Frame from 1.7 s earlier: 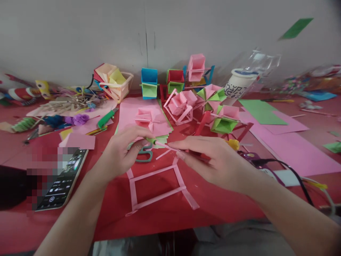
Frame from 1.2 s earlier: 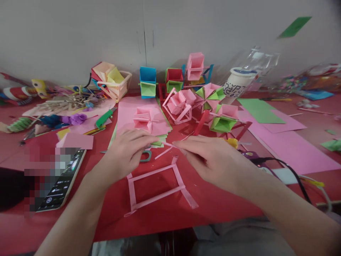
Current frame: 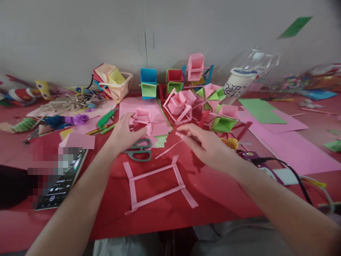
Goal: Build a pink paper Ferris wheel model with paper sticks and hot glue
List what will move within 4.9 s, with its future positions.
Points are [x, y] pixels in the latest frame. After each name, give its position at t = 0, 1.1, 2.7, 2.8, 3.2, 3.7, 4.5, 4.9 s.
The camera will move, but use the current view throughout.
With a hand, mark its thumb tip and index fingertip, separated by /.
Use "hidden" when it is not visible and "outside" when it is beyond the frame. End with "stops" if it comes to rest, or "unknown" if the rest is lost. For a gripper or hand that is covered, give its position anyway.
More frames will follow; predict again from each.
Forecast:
pink paper wheel with pockets: [144, 119] [159, 133] [158, 143] [157, 140] [156, 138] [162, 142] [160, 142] [154, 136]
long rolled pink paper stick: [182, 136] [179, 133] [179, 141] [178, 139] [173, 137] [180, 143] [179, 141] [178, 137]
left hand: [146, 129]/[137, 115] [146, 134]/[148, 124] [143, 142]/[142, 136] [143, 141]/[142, 136] [139, 136]/[141, 132] [143, 138]/[147, 134] [141, 139]/[144, 133] [139, 136]/[141, 129]
right hand: [183, 137]/[179, 136] [182, 137]/[181, 144] [196, 144]/[187, 152] [193, 143]/[186, 153] [196, 142]/[178, 137] [187, 143]/[178, 141] [189, 142]/[178, 140] [191, 140]/[184, 139]

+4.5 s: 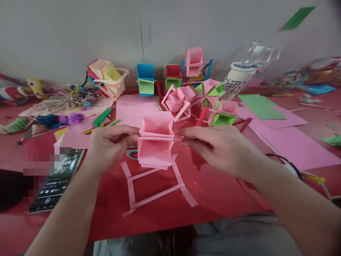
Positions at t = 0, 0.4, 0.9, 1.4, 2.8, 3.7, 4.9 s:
pink paper wheel with pockets: [156, 141] [150, 135] [152, 138] [151, 138] [136, 122] [136, 120] [136, 123]
long rolled pink paper stick: [177, 139] [176, 135] [176, 136] [175, 137] [173, 114] [157, 115] [161, 116]
left hand: [138, 137]/[141, 131] [136, 134]/[138, 127] [136, 137]/[139, 131] [134, 136]/[138, 131] [124, 131]/[120, 123] [109, 116]/[107, 120] [119, 121]/[107, 130]
right hand: [188, 140]/[177, 138] [190, 137]/[183, 137] [189, 137]/[182, 138] [189, 138]/[181, 139] [211, 107]/[212, 103] [183, 108]/[179, 110] [186, 108]/[182, 110]

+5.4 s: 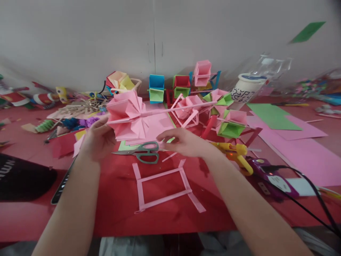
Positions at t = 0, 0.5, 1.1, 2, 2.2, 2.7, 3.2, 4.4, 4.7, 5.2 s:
pink paper wheel with pockets: [143, 138] [136, 150] [167, 184] [168, 192] [167, 190] [163, 180] [159, 176] stops
long rolled pink paper stick: [174, 130] [178, 137] [184, 170] [185, 177] [185, 176] [182, 171] [180, 166] stops
rectangular pink paper stick frame: [164, 188] [164, 188] [164, 188] [168, 194] [166, 190] [164, 181] [162, 177] stops
right hand: [159, 146]/[156, 142] [199, 131]/[185, 127] [205, 151]/[203, 159] [203, 157]/[204, 165] [203, 158]/[204, 165] [201, 156]/[201, 162] [198, 153]/[198, 159] stops

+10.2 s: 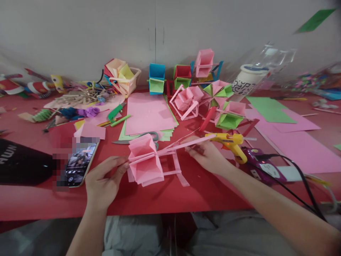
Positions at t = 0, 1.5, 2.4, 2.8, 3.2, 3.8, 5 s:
pink paper wheel with pockets: [145, 160] [132, 164] [123, 152] [139, 150] [141, 149] [144, 151] [146, 151]
long rolled pink paper stick: [172, 149] [158, 152] [145, 139] [157, 135] [159, 136] [161, 138] [163, 139]
rectangular pink paper stick frame: [155, 165] [144, 165] [138, 153] [147, 151] [150, 152] [150, 154] [152, 154]
green-handled scissors: [137, 139] [143, 140] [180, 139] [202, 156] [199, 165] [196, 163] [193, 160]
left hand: [125, 163]/[126, 161] [112, 167]/[114, 163] [106, 163]/[105, 159] [120, 160]/[120, 156] [124, 158]/[124, 155] [125, 160]/[126, 156] [127, 160]/[129, 156]
right hand: [186, 148]/[182, 148] [148, 146]/[147, 140] [180, 151]/[182, 149] [206, 166]/[205, 173] [203, 175]/[200, 178] [197, 170]/[198, 180] [192, 168]/[195, 178]

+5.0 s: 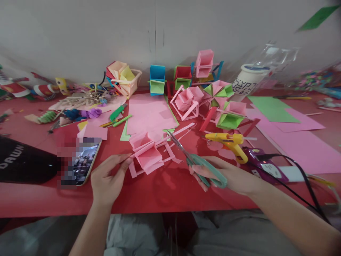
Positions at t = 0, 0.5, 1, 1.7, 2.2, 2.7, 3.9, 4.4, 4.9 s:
pink paper wheel with pockets: [147, 151] [147, 151] [146, 151] [146, 152] [145, 152] [145, 153] [149, 159] [151, 161] [158, 161]
long rolled pink paper stick: [163, 139] [163, 139] [163, 139] [163, 140] [160, 142] [160, 143] [162, 151] [164, 154] [169, 154]
rectangular pink paper stick frame: [153, 154] [153, 154] [153, 154] [153, 155] [152, 155] [152, 156] [155, 161] [157, 164] [158, 164]
green-handled scissors: [192, 159] [191, 160] [191, 162] [190, 163] [195, 155] [194, 148] [181, 145] stops
left hand: [128, 159]/[130, 156] [128, 160]/[130, 156] [128, 159]/[130, 156] [127, 159]/[129, 156] [127, 160]/[129, 156] [127, 160]/[130, 156] [129, 162]/[133, 159] [131, 163]/[135, 162] [133, 164]/[136, 159]
right hand: [192, 168]/[195, 178] [190, 170]/[198, 180] [188, 175]/[199, 181] [186, 178]/[199, 182] [191, 167]/[202, 169] [200, 158]/[202, 157] [181, 157]/[176, 152] [179, 153]/[179, 151] [182, 152]/[183, 154]

